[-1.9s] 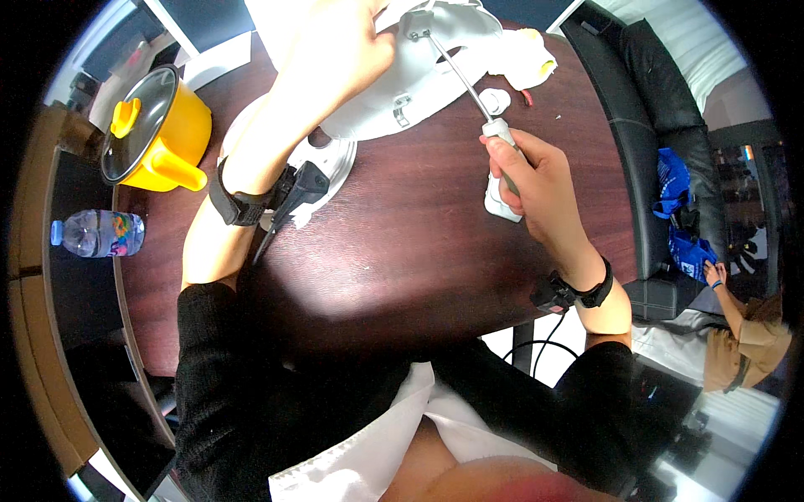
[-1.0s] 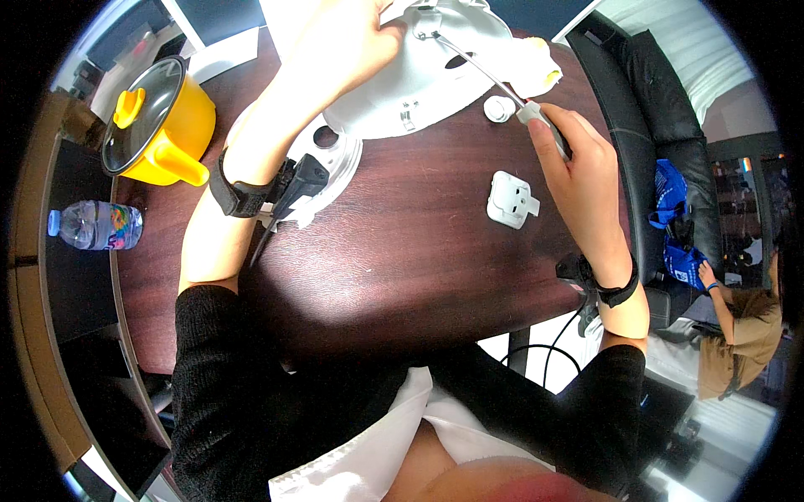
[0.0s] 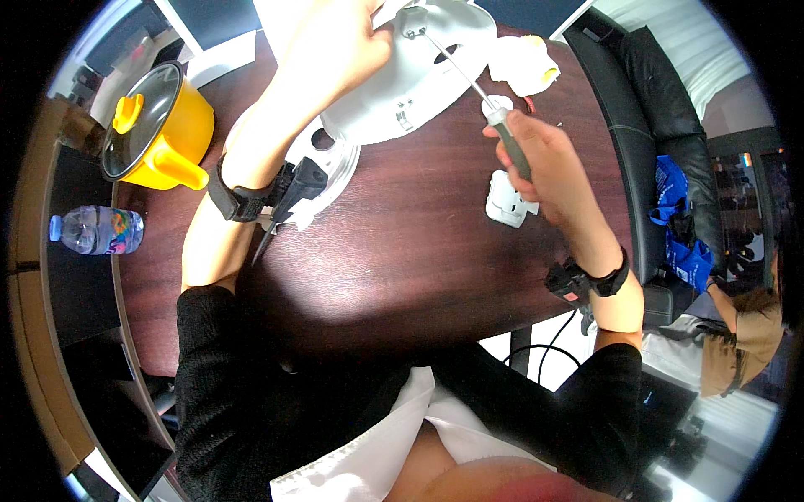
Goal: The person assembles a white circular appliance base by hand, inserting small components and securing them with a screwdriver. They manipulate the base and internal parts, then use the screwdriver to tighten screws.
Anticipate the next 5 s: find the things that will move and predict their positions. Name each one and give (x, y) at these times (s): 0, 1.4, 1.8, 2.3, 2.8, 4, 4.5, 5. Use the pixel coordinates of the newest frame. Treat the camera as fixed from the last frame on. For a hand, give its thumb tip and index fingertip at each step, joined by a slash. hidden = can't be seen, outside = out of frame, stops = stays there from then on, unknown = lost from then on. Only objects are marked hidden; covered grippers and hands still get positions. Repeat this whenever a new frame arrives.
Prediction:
gray and white screwdriver: (486, 100) (503, 94) (502, 91) (506, 80) (478, 113) (490, 103) stops
right hand: (509, 113)/(485, 138) (519, 120)/(525, 114) (516, 112)/(523, 115) (526, 95)/(529, 102) (498, 117)/(473, 155) (503, 140)/(506, 135) (520, 141)/(523, 118) (518, 139)/(521, 123)

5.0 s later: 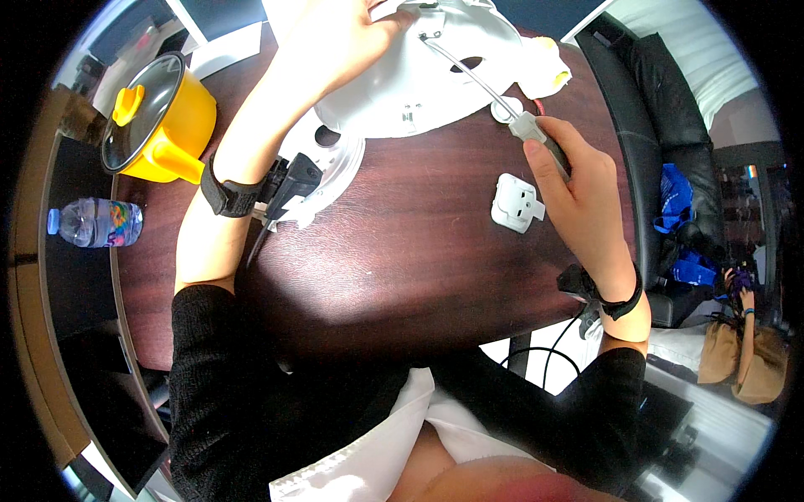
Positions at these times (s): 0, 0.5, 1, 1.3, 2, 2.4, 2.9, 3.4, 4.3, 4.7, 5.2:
gray and white screwdriver: (505, 107) (486, 121) (479, 132) (507, 124) (519, 104) (523, 103) (497, 124) (506, 128) (512, 124) (514, 122) (519, 121)
left hand: (396, 12)/(423, 3) (388, 20)/(417, 7) (395, 23)/(419, 14) (395, 20)/(430, 7) (393, 22)/(420, 11) (403, 25)/(428, 20) (406, 17)/(433, 6) (399, 21)/(433, 13) (402, 24)/(432, 23) stops
right hand: (528, 143)/(532, 126) (504, 148)/(485, 158) (492, 160)/(464, 170) (522, 164)/(520, 155) (542, 148)/(552, 125) (546, 148)/(566, 130) (517, 156)/(494, 168) (521, 166)/(527, 161) (527, 161)/(536, 152) (527, 160)/(535, 153) (532, 157)/(544, 154)

